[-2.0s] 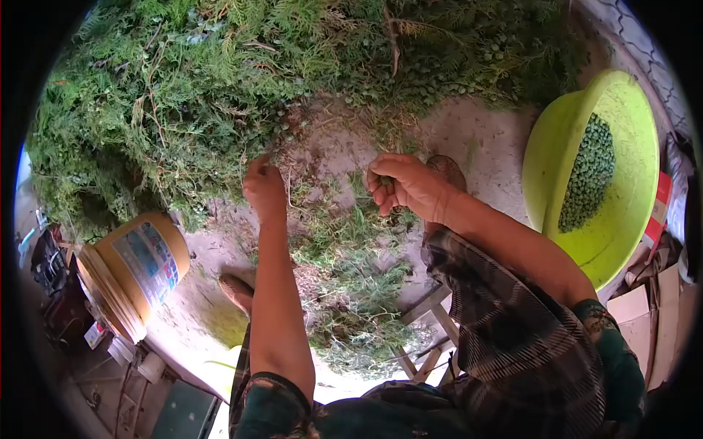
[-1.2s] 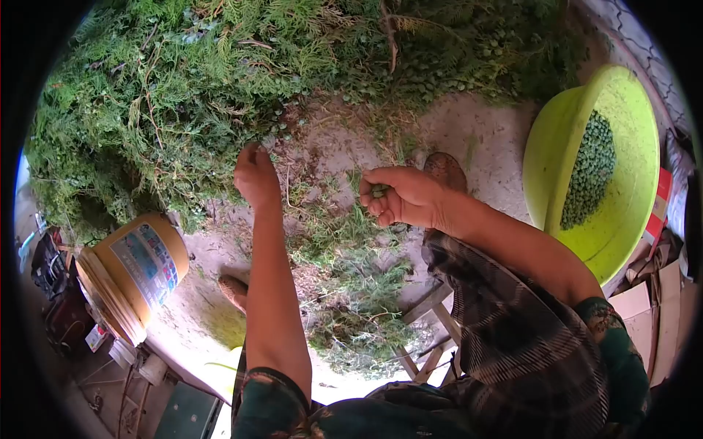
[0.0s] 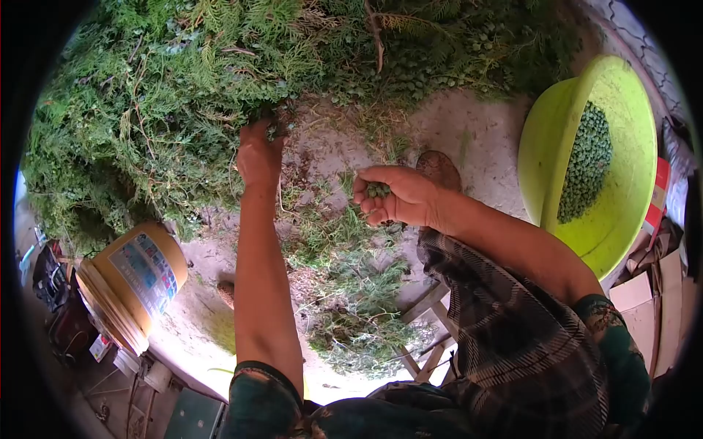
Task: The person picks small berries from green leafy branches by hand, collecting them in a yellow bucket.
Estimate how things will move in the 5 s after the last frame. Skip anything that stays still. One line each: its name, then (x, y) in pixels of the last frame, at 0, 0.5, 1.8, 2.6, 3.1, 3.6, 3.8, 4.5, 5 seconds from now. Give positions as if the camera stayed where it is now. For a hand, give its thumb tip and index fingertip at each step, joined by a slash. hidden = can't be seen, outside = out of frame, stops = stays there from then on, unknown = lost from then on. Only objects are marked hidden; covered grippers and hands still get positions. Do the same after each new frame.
handful of green berries: (376, 190) (374, 184) (385, 181) (381, 191) (381, 189) (382, 190) (400, 178) (402, 182) (397, 186)
left hand: (276, 134)/(267, 120) (272, 151)/(264, 134) (337, 212)/(341, 212) (266, 147)/(256, 150) (279, 169)/(285, 164) (347, 179)/(347, 174) (344, 149)/(341, 144) (346, 174)/(343, 165) (248, 160)/(240, 157)
right hand: (364, 173)/(360, 188) (360, 165)/(356, 181) (369, 163)/(367, 178) (365, 167)/(360, 184) (362, 164)/(357, 181) (368, 162)/(363, 183) (385, 149)/(385, 169) (390, 157)/(384, 170) (385, 161)/(379, 176)

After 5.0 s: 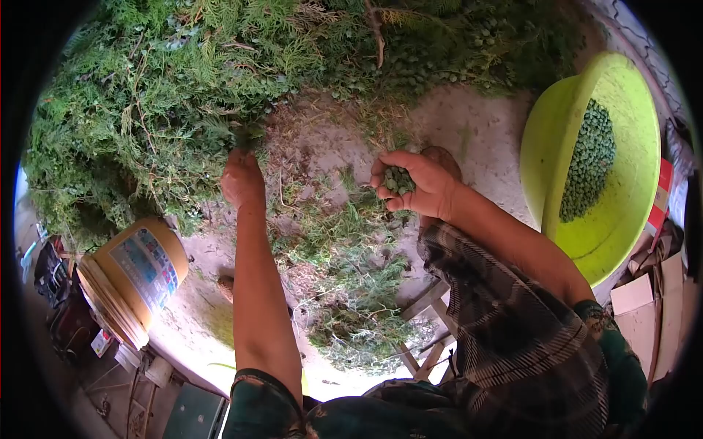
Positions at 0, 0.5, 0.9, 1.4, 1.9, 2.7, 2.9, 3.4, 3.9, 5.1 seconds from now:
small green cypress sprig: (244, 137) (275, 162) (344, 180) (304, 187) (311, 200) (319, 220) hidden hidden hidden hidden
handful of green berries: (398, 181) (379, 188) (377, 185) (375, 192) (375, 194) (375, 196) (468, 137) hidden hidden hidden
left hand: (248, 155)/(241, 151) (296, 185)/(299, 172) (333, 225)/(341, 206) (312, 201)/(339, 206) (312, 218)/(340, 231) (312, 243)/(338, 263) (350, 265)/(367, 286) (291, 176)/(272, 155) (261, 184)/(260, 178) (297, 153)/(293, 143)
right hand: (385, 156)/(379, 171) (357, 164)/(351, 177) (357, 165)/(341, 174) (349, 175)/(333, 176) (346, 200)/(328, 202) (353, 173)/(349, 194) (457, 88)/(440, 122) (513, 151)/(503, 128) (381, 173)/(374, 172) (366, 165)/(363, 181)

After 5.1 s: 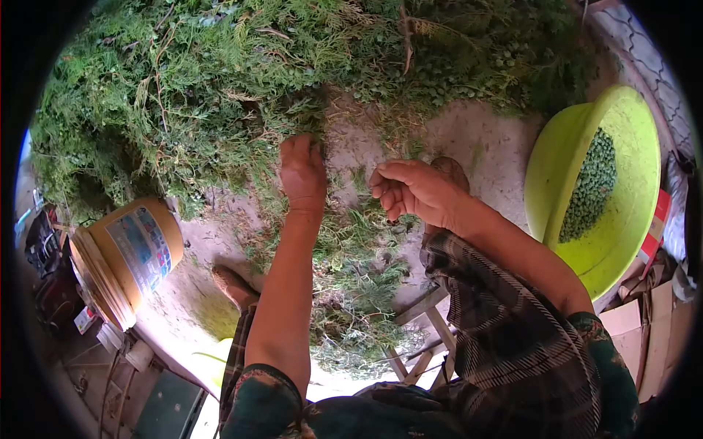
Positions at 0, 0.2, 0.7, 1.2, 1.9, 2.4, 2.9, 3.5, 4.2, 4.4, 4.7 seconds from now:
leafy cypress branch with berries: hidden hidden hidden hidden (279, 109) (283, 107) (261, 133) (282, 157) (195, 246) (163, 290) (122, 365)
left hand: (313, 147)/(311, 137) (321, 159)/(324, 145) (244, 140)/(240, 125) (323, 153)/(318, 139) (259, 139)/(250, 112) (268, 135)/(258, 109) (236, 136)/(239, 136) (264, 185)/(270, 177) (177, 288)/(177, 263) (154, 334)/(151, 306) (130, 389)/(127, 370)
right hand: (384, 167)/(378, 182) (386, 164)/(377, 181) (386, 164)/(378, 179) (387, 168)/(382, 178) (388, 169)/(380, 182) (391, 164)/(383, 175) (389, 164)/(381, 178) (352, 157)/(341, 168) (312, 236)/(335, 261) (243, 359)/(287, 345) outside/(212, 430)

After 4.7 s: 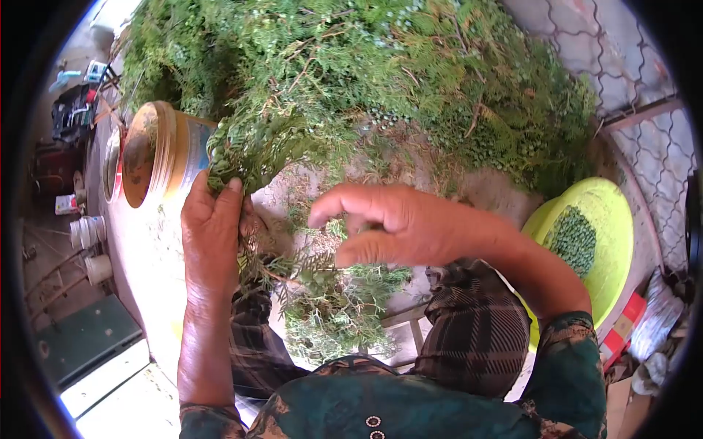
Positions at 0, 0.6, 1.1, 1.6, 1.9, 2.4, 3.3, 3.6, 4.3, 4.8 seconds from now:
leafy cypress branch with berries: (255, 159) (175, 165) (140, 160) (151, 184) (166, 194) (194, 187) (250, 177) (244, 179) (220, 197) (217, 197)
handful of green berries: hidden (236, 256) (362, 393) hidden hidden hidden hidden hidden hidden hidden
handful of green berries: hidden hidden hidden hidden hidden (274, 183) (484, 165) (520, 166) hidden hidden
left hand: (239, 178)/(243, 169) (168, 186)/(174, 184) (140, 185)/(146, 187) (130, 209)/(139, 180) (138, 229)/(150, 177) (168, 224)/(173, 191) (208, 214)/(210, 177) (207, 213)/(210, 179) (191, 220)/(192, 191) (168, 226)/(191, 188)
right hand: (339, 264)/(320, 226) (235, 289)/(214, 244) (424, 368)/(367, 393) (582, 286)/(581, 281) (249, 290)/(253, 171) (268, 211)/(260, 157) (364, 182)/(368, 183) (523, 127)/(504, 136) (213, 286)/(224, 271) (268, 276)/(258, 256)

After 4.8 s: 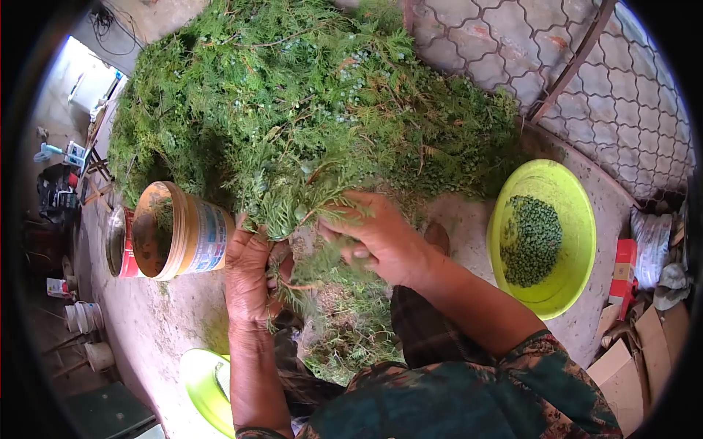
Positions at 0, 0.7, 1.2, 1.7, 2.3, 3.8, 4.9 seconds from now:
leafy cypress branch with berries: (288, 206) (281, 210) (246, 207) (251, 207) (263, 204) (257, 203) (269, 207)
handful of green berries: hidden hidden (405, 213) hidden hidden (331, 205) (332, 209)
left hand: (261, 222)/(266, 208) (269, 222)/(259, 204) (224, 210)/(225, 202) (247, 221)/(245, 215) (264, 222)/(256, 208) (255, 221)/(249, 215) (264, 221)/(263, 215)
right hand: (330, 226)/(319, 227) (310, 252)/(310, 226) (394, 184)/(377, 207) (284, 237)/(285, 215) (292, 224)/(290, 225) (323, 166)/(308, 189) (321, 185)/(305, 186)

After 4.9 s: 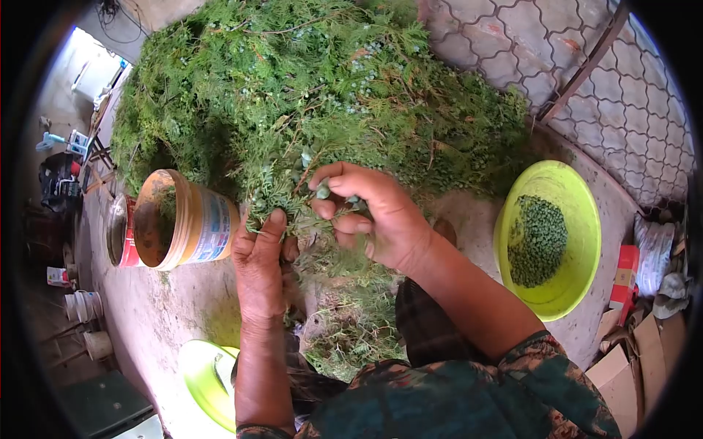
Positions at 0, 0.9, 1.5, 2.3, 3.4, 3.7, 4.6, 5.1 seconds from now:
leafy cypress branch with berries: (281, 198) (284, 196) (287, 195) (282, 216) (264, 213) (253, 208) (265, 206) (270, 221)
handful of green berries: (349, 202) (341, 207) (335, 210) hidden hidden hidden hidden hidden
left hand: (275, 212)/(274, 205) (294, 217)/(288, 198) (289, 213)/(279, 189) (239, 212)/(251, 210) (234, 239)/(233, 225) (231, 241)/(227, 226) (246, 216)/(239, 199) (249, 238)/(245, 214)
right hand: (339, 176)/(321, 176) (303, 213)/(305, 196) (317, 208)/(306, 193) (558, 217)/(562, 210) (391, 295)/(393, 291) (396, 292)/(397, 287) (384, 190)/(373, 198) (326, 236)/(346, 177)

